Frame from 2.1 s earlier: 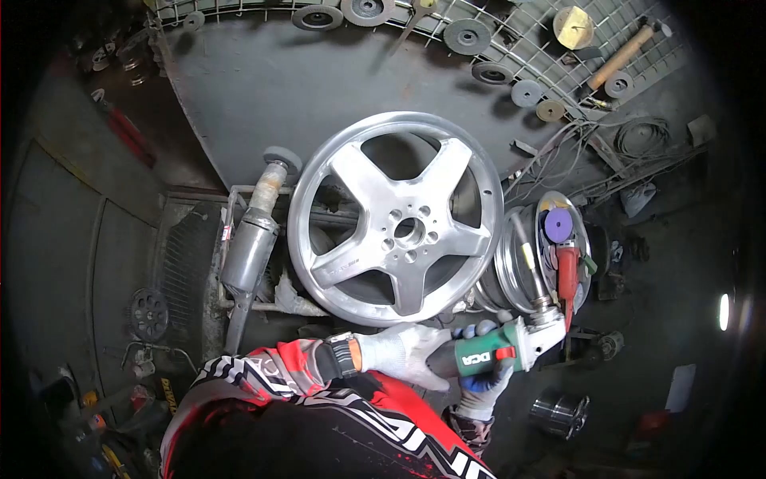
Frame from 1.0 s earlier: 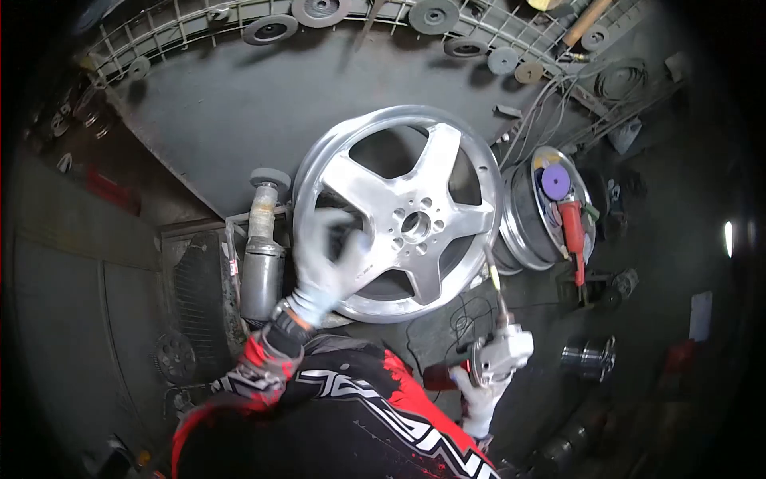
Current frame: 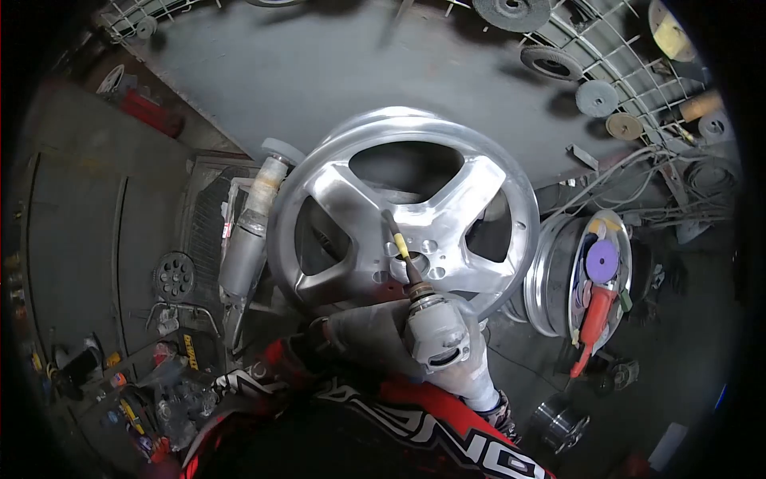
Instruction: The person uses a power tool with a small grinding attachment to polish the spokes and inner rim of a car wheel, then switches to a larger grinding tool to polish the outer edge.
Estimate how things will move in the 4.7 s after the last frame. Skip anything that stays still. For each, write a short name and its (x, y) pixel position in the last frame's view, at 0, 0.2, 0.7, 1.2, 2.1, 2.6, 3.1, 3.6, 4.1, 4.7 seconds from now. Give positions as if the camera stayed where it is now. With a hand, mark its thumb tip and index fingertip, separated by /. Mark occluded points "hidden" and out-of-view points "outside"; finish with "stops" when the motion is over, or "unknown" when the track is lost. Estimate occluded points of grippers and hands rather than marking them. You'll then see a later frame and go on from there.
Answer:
green and silver grinder with small bit: (436, 328) (446, 315) (459, 298) (429, 304) (423, 296) (440, 297) (453, 306) (457, 305) (455, 311) (453, 314)
left hand: (423, 375)/(453, 326) (429, 349)/(468, 329) (436, 338)/(475, 305) (409, 342)/(445, 308) (406, 333)/(444, 297) (415, 333)/(466, 299) (434, 334)/(473, 294) (440, 333)/(476, 296) (446, 338)/(474, 310) (441, 338)/(469, 308)
right hand: (410, 353)/(441, 298) (415, 340)/(454, 285) (422, 331)/(456, 287) (393, 338)/(438, 282) (394, 333)/(434, 277) (406, 324)/(448, 274) (419, 334)/(454, 292) (422, 335)/(460, 291) (416, 340)/(457, 295) (415, 346)/(458, 300)

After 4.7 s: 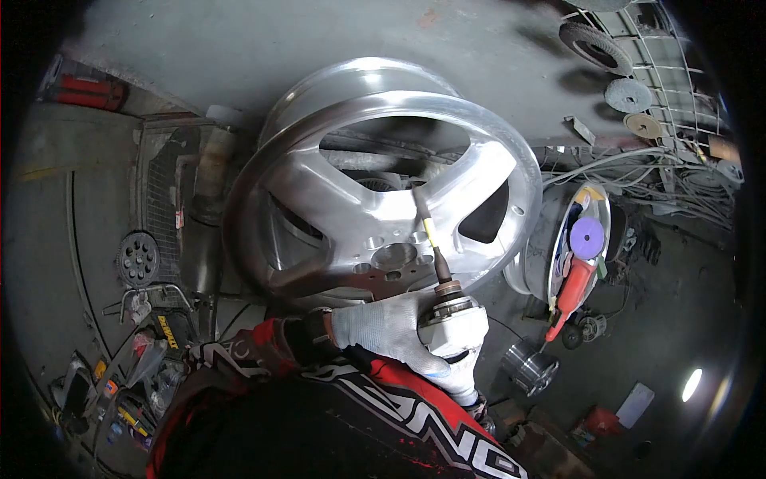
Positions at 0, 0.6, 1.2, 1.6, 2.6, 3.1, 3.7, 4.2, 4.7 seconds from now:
green and silver grinder with small bit: (454, 327) (485, 316) (482, 314) (477, 315) (463, 312) (453, 319) (445, 320) (463, 325) (455, 330)
left hand: (450, 371)/(474, 328) (474, 363)/(498, 327) (464, 365)/(492, 329) (464, 366)/(490, 327) (450, 367)/(479, 332) (436, 370)/(470, 329) (435, 368)/(466, 322) (449, 369)/(477, 317) (448, 372)/(476, 325)
right hand: (413, 359)/(452, 297) (440, 336)/(465, 299) (431, 345)/(459, 306) (427, 341)/(458, 305) (414, 343)/(450, 301) (414, 345)/(441, 305) (399, 356)/(427, 307) (423, 349)/(446, 310) (419, 354)/(447, 302)

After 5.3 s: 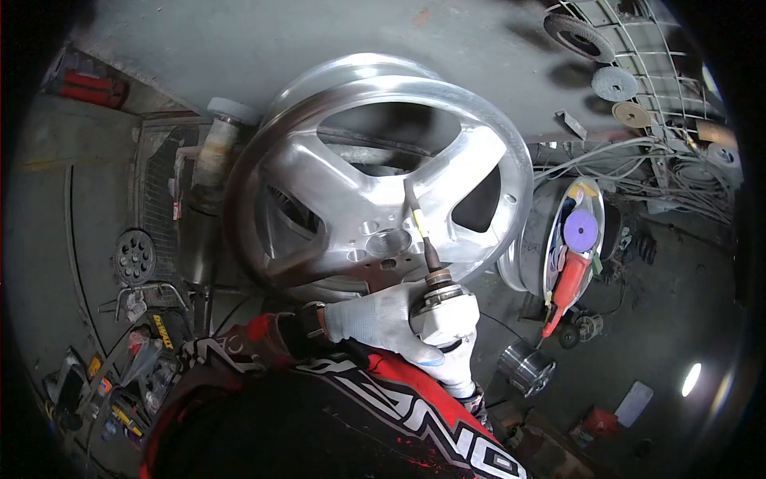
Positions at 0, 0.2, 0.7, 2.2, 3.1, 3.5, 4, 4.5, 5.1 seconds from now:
green and silver grinder with small bit: (445, 315) (455, 311) (447, 311) (445, 307) (451, 301) (437, 304) (442, 301) (446, 298) (462, 292)
left hand: (442, 358)/(470, 307) (443, 358)/(470, 310) (438, 356)/(470, 304) (440, 355)/(468, 305) (441, 351)/(472, 306) (425, 352)/(456, 301) (429, 348)/(464, 302) (435, 345)/(467, 298) (458, 337)/(478, 296)
right hand: (410, 338)/(439, 292) (411, 337)/(444, 292) (405, 341)/(438, 291) (411, 336)/(436, 293) (407, 331)/(433, 292) (392, 336)/(423, 287) (394, 334)/(434, 282) (393, 334)/(427, 287) (414, 329)/(443, 287)

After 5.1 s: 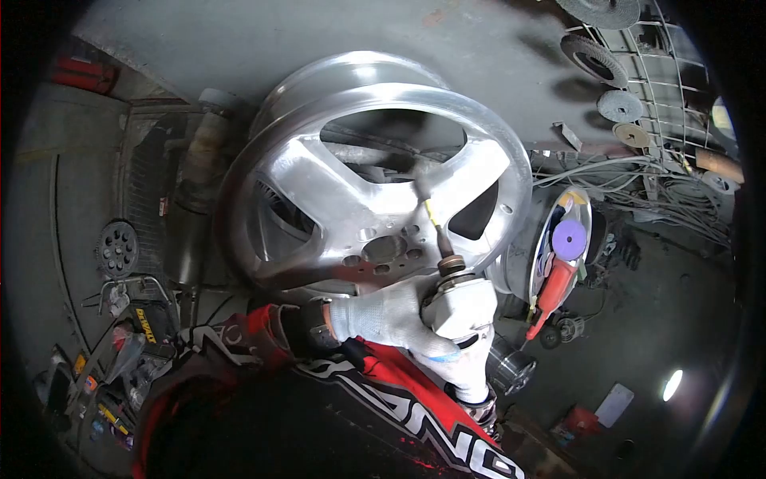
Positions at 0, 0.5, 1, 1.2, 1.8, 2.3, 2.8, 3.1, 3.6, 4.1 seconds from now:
green and silver grinder with small bit: (461, 304) (466, 303) (472, 300) (455, 303) (445, 310) (458, 310) (450, 314) (449, 315) (481, 303) (442, 318)
left hand: (458, 350)/(477, 309) (456, 351)/(486, 302) (457, 350)/(486, 305) (448, 350)/(479, 305) (435, 356)/(468, 306) (447, 360)/(473, 312) (446, 363)/(469, 320) (439, 362)/(470, 308) (466, 353)/(496, 311) (433, 368)/(462, 319)
right hand: (411, 338)/(441, 298) (421, 331)/(448, 294) (417, 331)/(446, 296) (412, 331)/(438, 297) (394, 343)/(430, 300) (404, 344)/(443, 299) (401, 345)/(429, 305) (399, 347)/(430, 305) (444, 322)/(465, 289) (395, 348)/(421, 307)

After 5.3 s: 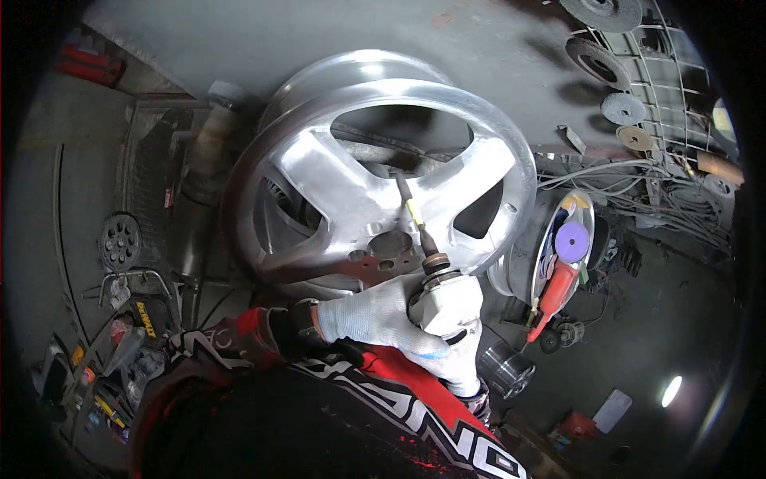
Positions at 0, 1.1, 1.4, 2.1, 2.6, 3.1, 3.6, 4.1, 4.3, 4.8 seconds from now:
green and silver grinder with small bit: (446, 302) (502, 284) (464, 300) (491, 286) (457, 297) (463, 299) (456, 304) (461, 308) (454, 310) (452, 311)
left hand: (441, 351)/(468, 296) (490, 331)/(505, 299) (453, 346)/(485, 300) (484, 333)/(500, 302) (447, 343)/(477, 300) (455, 343)/(480, 296) (448, 348)/(478, 303) (455, 353)/(476, 307) unknown
right hand: (399, 334)/(425, 292) (447, 317)/(480, 275) (417, 329)/(454, 288) (432, 322)/(472, 277) (411, 326)/(438, 289) (410, 333)/(441, 294) (413, 330)/(441, 292) (416, 335)/(443, 299) (409, 338)/(436, 298) (411, 335)/(435, 296)

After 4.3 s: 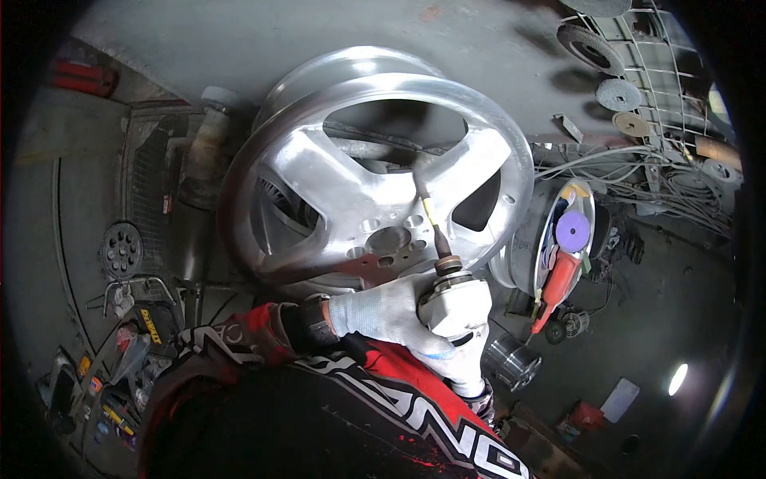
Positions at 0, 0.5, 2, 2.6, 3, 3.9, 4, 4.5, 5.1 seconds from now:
green and silver grinder with small bit: (455, 304) (452, 305) (477, 292) (465, 295) (451, 301) (467, 301) (465, 300) (449, 307) (494, 289)
right hand: (410, 334)/(436, 293) (412, 331)/(435, 291) (462, 312)/(452, 278) (419, 323)/(447, 285) (407, 335)/(431, 290) (420, 339)/(448, 297) (417, 338)/(452, 293) (402, 341)/(440, 288) (440, 317)/(477, 277)

